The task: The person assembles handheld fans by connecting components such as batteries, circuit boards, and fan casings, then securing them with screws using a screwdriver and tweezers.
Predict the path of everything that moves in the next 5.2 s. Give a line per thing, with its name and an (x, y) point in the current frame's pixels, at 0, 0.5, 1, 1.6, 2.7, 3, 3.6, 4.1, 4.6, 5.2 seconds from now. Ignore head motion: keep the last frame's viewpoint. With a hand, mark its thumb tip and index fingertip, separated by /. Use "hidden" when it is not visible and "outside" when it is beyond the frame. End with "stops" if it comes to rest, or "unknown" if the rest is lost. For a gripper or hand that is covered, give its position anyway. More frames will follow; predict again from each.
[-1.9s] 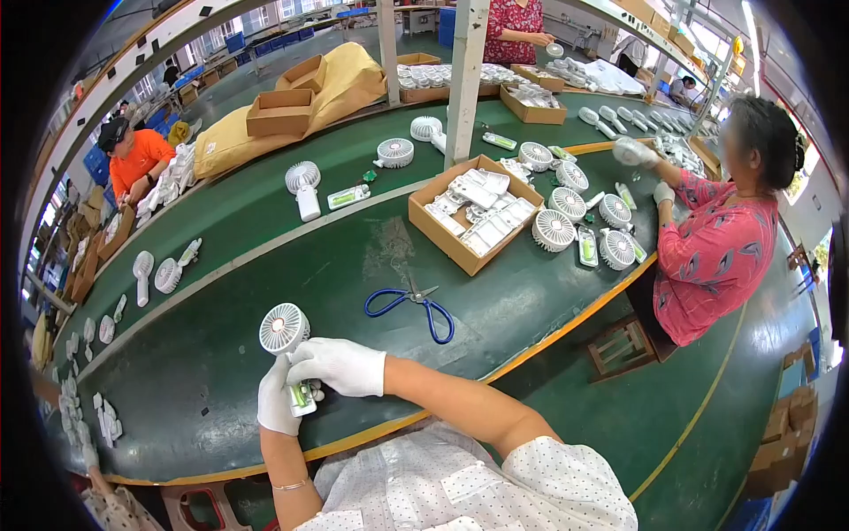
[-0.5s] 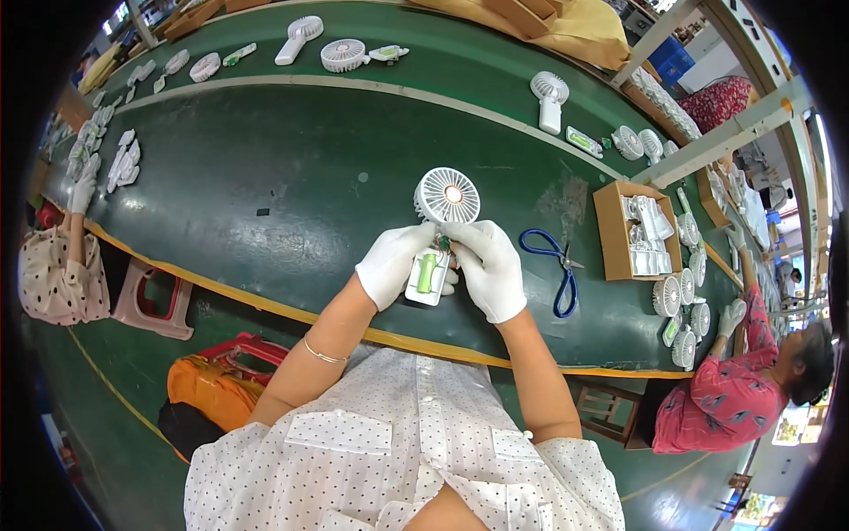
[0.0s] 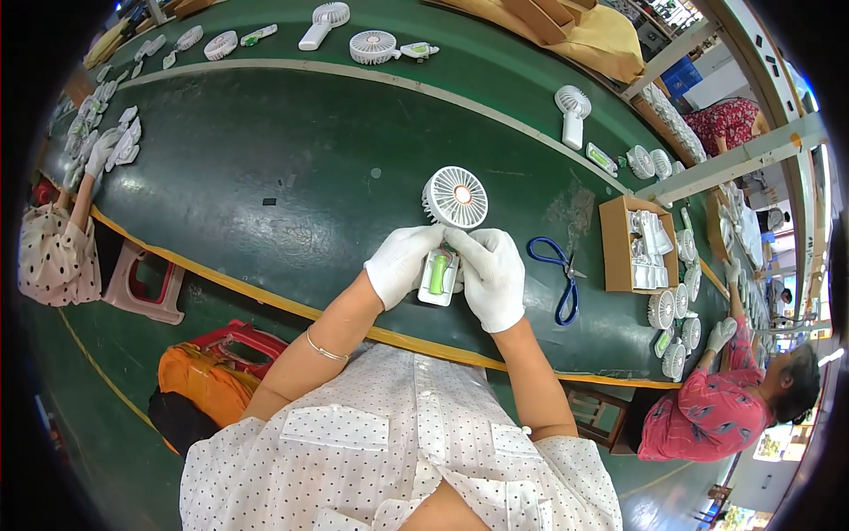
white handheld fan: (450, 220) (446, 224) (449, 223) (466, 191) (453, 203) (466, 199) (464, 201) (470, 201) (468, 202) (473, 196)
white plastic handle cover: hidden hidden hidden hidden hidden hidden hidden (534, 265) (525, 264) (493, 241)
left hand: (438, 227)/(455, 239) (432, 232)/(450, 233) (437, 248)/(449, 239) (469, 214)/(480, 203) (450, 206)/(467, 217) (465, 224)/(480, 214) (472, 214)/(482, 220) (472, 211)/(481, 218) (467, 205)/(482, 217) (490, 226)/(501, 227)
right hand: (467, 255)/(452, 235) (453, 266)/(438, 249) (456, 257)/(457, 235) (464, 238)/(497, 200) (636, 269)/(642, 253) (642, 282)/(650, 269) (653, 277)/(655, 280) (557, 243)/(555, 235) (522, 282)/(541, 251) (492, 247)/(505, 220)

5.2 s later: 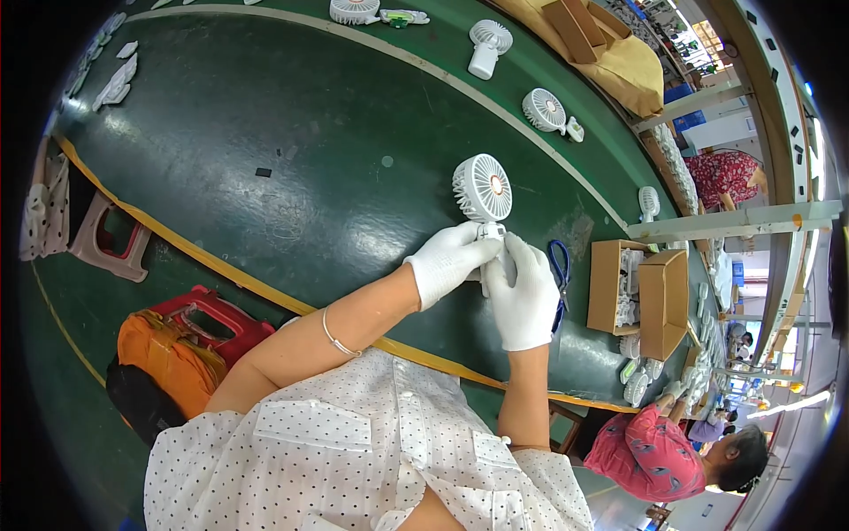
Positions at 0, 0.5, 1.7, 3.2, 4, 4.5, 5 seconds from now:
white handheld fan: (486, 206) (484, 193) (517, 221) (510, 210) (510, 208) (470, 186) (478, 206)
white plastic handle cover: (497, 255) (488, 256) (494, 276) (499, 256) (503, 258) (484, 227) (516, 242)
left hand: (499, 241)/(507, 242) (502, 232)/(511, 224) (516, 269)/(519, 240) (500, 247)/(508, 235) (503, 239)/(509, 244) (472, 189)/(489, 202) (465, 184)/(487, 211)
right hand: (496, 261)/(513, 236) (493, 276)/(495, 256) (498, 287)/(465, 280) (481, 268)/(473, 274) (489, 263)/(478, 270) (470, 226)/(492, 203) (506, 237)/(515, 219)

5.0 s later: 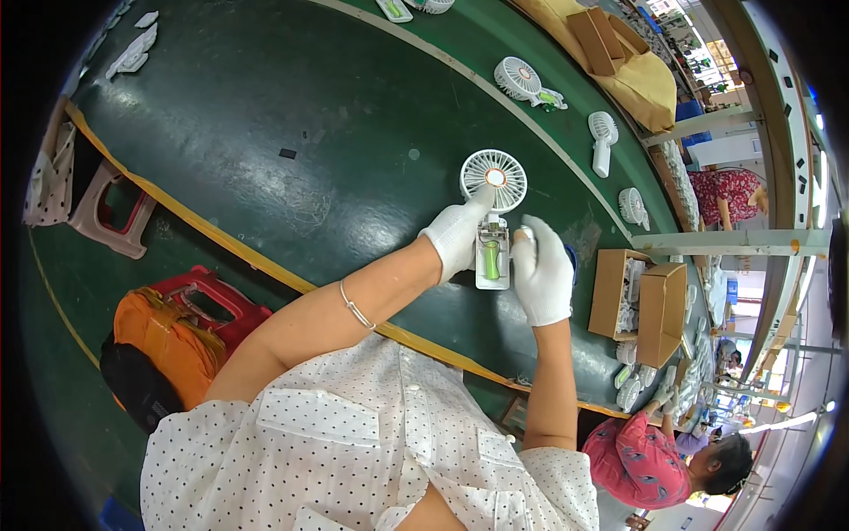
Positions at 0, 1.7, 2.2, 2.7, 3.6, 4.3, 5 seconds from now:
white handheld fan: (492, 206) (510, 201) (539, 207) (610, 247) (652, 171) stops
white handheld fan: (525, 84) (525, 84) (525, 84) (525, 84) (588, 151) (543, 228) (598, 256)
white plastic handle cover: (527, 244) (506, 255) (537, 258) (610, 287) (650, 186) stops
left hand: (488, 185)/(506, 212) (513, 231)/(520, 224) (519, 224)/(525, 221) (511, 219)/(519, 215) (583, 166)/(586, 125) (534, 204)/(546, 215) (538, 280)/(537, 265)
right hand: (522, 239)/(532, 222) (494, 269)/(523, 242) (506, 258)/(482, 254) (538, 241)/(475, 271) (482, 270)/(455, 277) (524, 253)/(570, 224) (611, 266)/(582, 227)

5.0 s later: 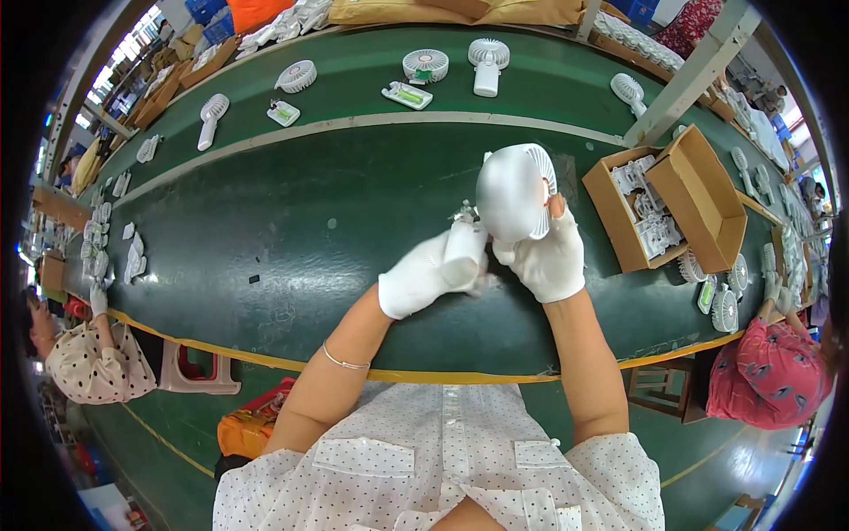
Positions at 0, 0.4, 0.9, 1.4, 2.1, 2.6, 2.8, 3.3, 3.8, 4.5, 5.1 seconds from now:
white handheld fan: (507, 202) (533, 189) (474, 255) (489, 223) (441, 199) (466, 221) (468, 221) (468, 221) (465, 217) (464, 219) (451, 199)
left hand: (473, 266)/(491, 246) (481, 263)/(504, 251) (446, 216)/(458, 205) (479, 248)/(478, 254) (437, 212)/(454, 225) (456, 237)/(468, 246) (460, 242)/(472, 250) (454, 220)/(476, 243) (449, 221)/(470, 238) (448, 213)/(469, 217) (450, 217)/(466, 219)
right hand: (563, 193)/(512, 176) (580, 182)/(546, 167) (501, 228)/(477, 211) (514, 203)/(515, 182) (499, 231)/(483, 202) (477, 255)/(455, 239) (480, 252)/(465, 233) (482, 243)/(481, 225) (480, 244)/(465, 226) (474, 257)/(454, 239) (463, 246)/(463, 234)

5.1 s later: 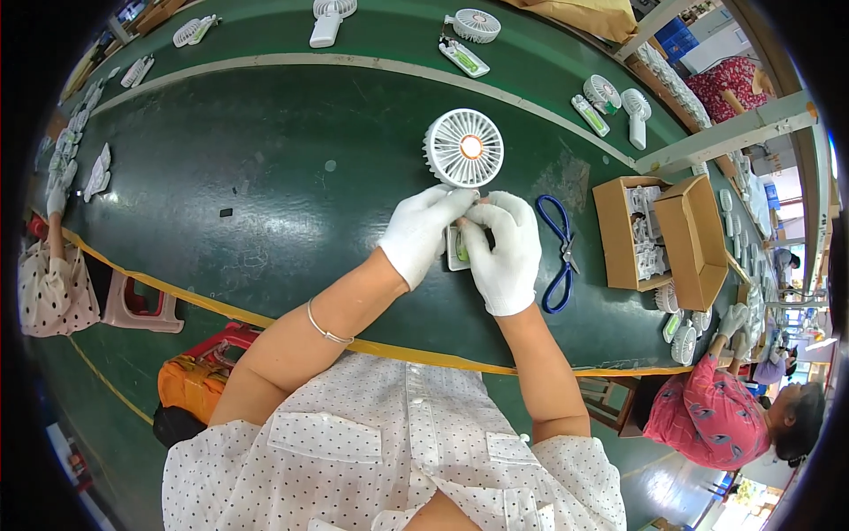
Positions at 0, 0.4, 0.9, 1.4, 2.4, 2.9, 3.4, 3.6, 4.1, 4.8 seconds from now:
white handheld fan: (463, 171) (465, 167) (483, 173) (492, 175) (523, 180) (487, 171) (459, 147) (449, 149) (448, 147) (419, 138)
white plastic handle cover: hidden hidden hidden hidden hidden hidden hidden (508, 244) (508, 240) (426, 198)
left hand: (466, 191)/(478, 196) (466, 190)/(478, 192) (478, 215)/(481, 199) (479, 223)/(483, 204) (475, 215)/(485, 200) (472, 216)/(479, 196) (470, 193)/(477, 181) (465, 196)/(472, 182) (464, 192)/(469, 185) (448, 172)/(457, 158)
right hand: (471, 224)/(477, 212) (480, 222)/(485, 212) (485, 218)/(492, 217) (501, 209)/(495, 202) (600, 228)/(599, 217) (639, 250)/(652, 248) (505, 259)/(510, 229) (505, 277)/(513, 232) (510, 260)/(523, 220) (461, 217)/(476, 176)

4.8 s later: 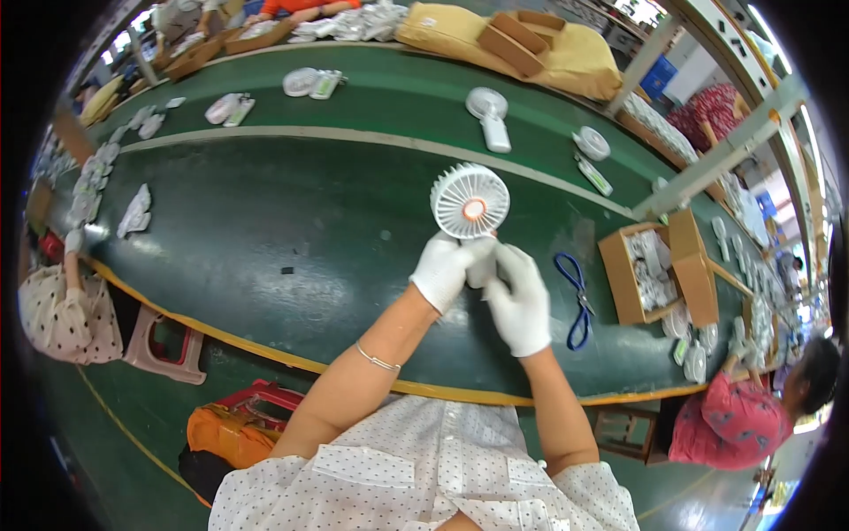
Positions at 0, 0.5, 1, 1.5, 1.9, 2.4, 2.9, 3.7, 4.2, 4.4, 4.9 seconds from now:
white handheld fan: (472, 218) (493, 226) (503, 214) (525, 120) (549, 118) stops
white handheld fan: (310, 84) (310, 84) (310, 84) (310, 84) (366, 81) (368, 81) (446, 158) (575, 285) (535, 260) (522, 269) (581, 269)
white plastic handle cover: (480, 264) (495, 272) (504, 257) (515, 135) (535, 131) stops
left hand: (487, 242)/(492, 230) (508, 256)/(511, 246) (473, 232)/(474, 230) (451, 131)/(427, 114) (377, 108)/(362, 91) (376, 100)/(360, 91) (392, 178)/(398, 182) (499, 332)/(496, 329) (459, 215)/(470, 217) (448, 221)/(460, 220) (505, 283)/(503, 270)
right hand: (497, 278)/(508, 244) (491, 284)/(482, 286) (491, 265)/(453, 291) (466, 313)/(441, 312) (462, 328)/(438, 326) (451, 346)/(434, 335) (462, 307)/(441, 308) (529, 238)/(489, 237) (496, 274)/(517, 224) (497, 283)/(505, 228) (532, 257)/(524, 250)

